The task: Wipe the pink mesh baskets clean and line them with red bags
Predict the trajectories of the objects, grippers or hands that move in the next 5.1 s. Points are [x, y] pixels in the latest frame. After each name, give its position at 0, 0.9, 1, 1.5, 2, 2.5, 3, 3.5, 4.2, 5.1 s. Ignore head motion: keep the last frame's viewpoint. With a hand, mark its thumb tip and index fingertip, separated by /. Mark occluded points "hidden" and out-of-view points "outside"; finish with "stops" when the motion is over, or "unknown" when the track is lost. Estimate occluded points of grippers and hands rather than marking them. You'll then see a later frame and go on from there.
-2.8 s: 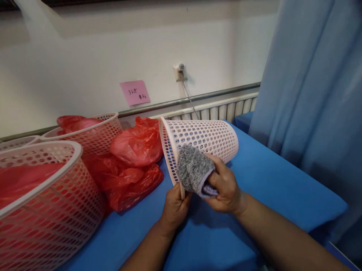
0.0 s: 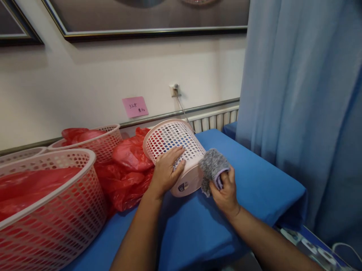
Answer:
small pink mesh basket: [177, 156] [177, 151] [176, 151] [172, 151] [172, 150] [173, 149] [172, 149] [172, 148] [171, 148] [174, 145]
gray cleaning cloth: [213, 169] [207, 181] [215, 168] [214, 169] [206, 179] [198, 189] [199, 157] [202, 164] [207, 155] [204, 175]
left hand: [183, 161]/[186, 150] [185, 153]/[186, 146] [181, 154]/[185, 147] [177, 159]/[180, 150] [178, 158]/[180, 149] [178, 158]/[180, 149] [178, 158]/[180, 150] [177, 159]/[178, 150] [180, 150]/[179, 141] [181, 150]/[181, 142]
right hand: [212, 179]/[214, 165] [209, 181]/[208, 170] [214, 172]/[216, 161] [213, 171]/[214, 162] unknown

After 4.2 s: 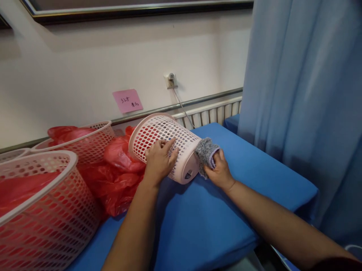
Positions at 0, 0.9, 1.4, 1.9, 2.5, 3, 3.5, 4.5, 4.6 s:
gray cleaning cloth: [206, 154] [203, 175] [205, 174] [204, 167] [191, 178] [193, 170] [215, 149] [187, 186] [187, 186]
right hand: [207, 165]/[207, 151] [203, 178]/[199, 172] [203, 180]/[200, 173] [204, 170]/[203, 159] [201, 185]/[192, 180] [201, 180]/[194, 171] [212, 156]/[215, 142] [198, 188]/[189, 185] [198, 188]/[189, 186]

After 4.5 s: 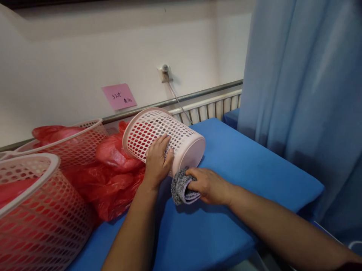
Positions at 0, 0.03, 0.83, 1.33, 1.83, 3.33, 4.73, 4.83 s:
gray cleaning cloth: [184, 187] [184, 187] [205, 149] [203, 163] [205, 164] [188, 169] [191, 169] [193, 170]
right hand: [195, 189]/[186, 186] [196, 189]/[186, 187] [204, 160]/[204, 146] [204, 168]/[203, 158] [204, 163]/[204, 156] [199, 179]/[188, 167] [199, 179]/[189, 169] [201, 178]/[193, 172]

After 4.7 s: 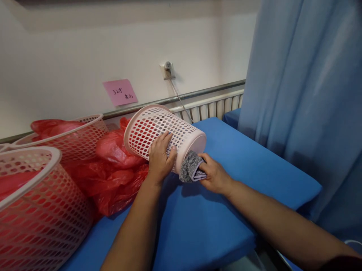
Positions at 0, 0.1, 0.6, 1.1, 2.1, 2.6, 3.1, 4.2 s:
gray cleaning cloth: [192, 167] [194, 168] [205, 153] [211, 155] [208, 159] [209, 145] [210, 157] [203, 164]
right hand: [200, 177]/[190, 167] [201, 176]/[194, 170] [206, 163]/[204, 147] [212, 155]/[210, 148] [206, 163]/[205, 154] [207, 151]/[210, 140] [209, 160]/[207, 153] [209, 168]/[205, 162]

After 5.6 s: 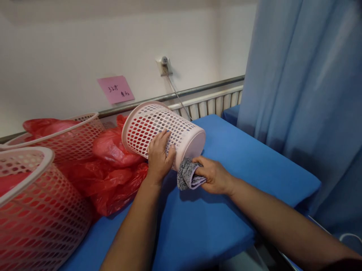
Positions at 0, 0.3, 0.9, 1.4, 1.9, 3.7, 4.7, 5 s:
small pink mesh basket: [163, 135] [162, 135] [162, 136] [162, 134] [163, 135] [165, 134] [175, 132] [183, 149]
gray cleaning cloth: [190, 174] [204, 139] [207, 145] [213, 145] [211, 157] [202, 146] [216, 147] [222, 139]
left hand: [173, 146]/[172, 133] [173, 145]/[172, 133] [173, 145]/[172, 133] [173, 146]/[172, 133] [173, 145]/[172, 133] [138, 125]/[135, 129] [188, 154]/[185, 148] [220, 174]/[211, 152]
right hand: [198, 179]/[189, 175] [205, 151]/[203, 137] [208, 150]/[208, 138] [211, 151]/[213, 141] [208, 156]/[207, 154] [203, 154]/[201, 140] [216, 150]/[213, 143] [215, 147]/[214, 144]

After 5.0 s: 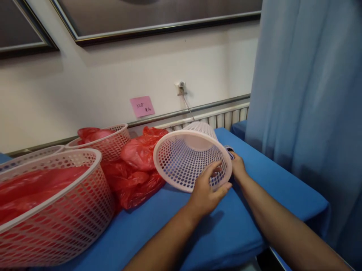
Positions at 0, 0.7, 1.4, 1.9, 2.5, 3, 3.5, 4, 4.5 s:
small pink mesh basket: [193, 157] [173, 164] [187, 157] [191, 154] [191, 154] [194, 154] [194, 158] [192, 152] [186, 151]
gray cleaning cloth: [229, 151] [217, 165] [236, 149] [186, 189] [178, 184] [185, 180] [201, 176] [189, 183] [188, 186]
left hand: [222, 180]/[216, 161] [150, 175]/[130, 167] [171, 180]/[171, 173] [173, 175]/[169, 174] [168, 175]/[170, 179] [171, 176]/[172, 180] [166, 175]/[166, 175] [176, 177]/[178, 179] [174, 177]/[173, 178]
right hand: [222, 158]/[222, 155] [217, 164]/[216, 158] [230, 158]/[236, 147] [189, 195]/[184, 180] [181, 193]/[175, 180] [189, 187]/[183, 175] [205, 181]/[203, 177] [194, 189]/[183, 181] [192, 190]/[183, 179]

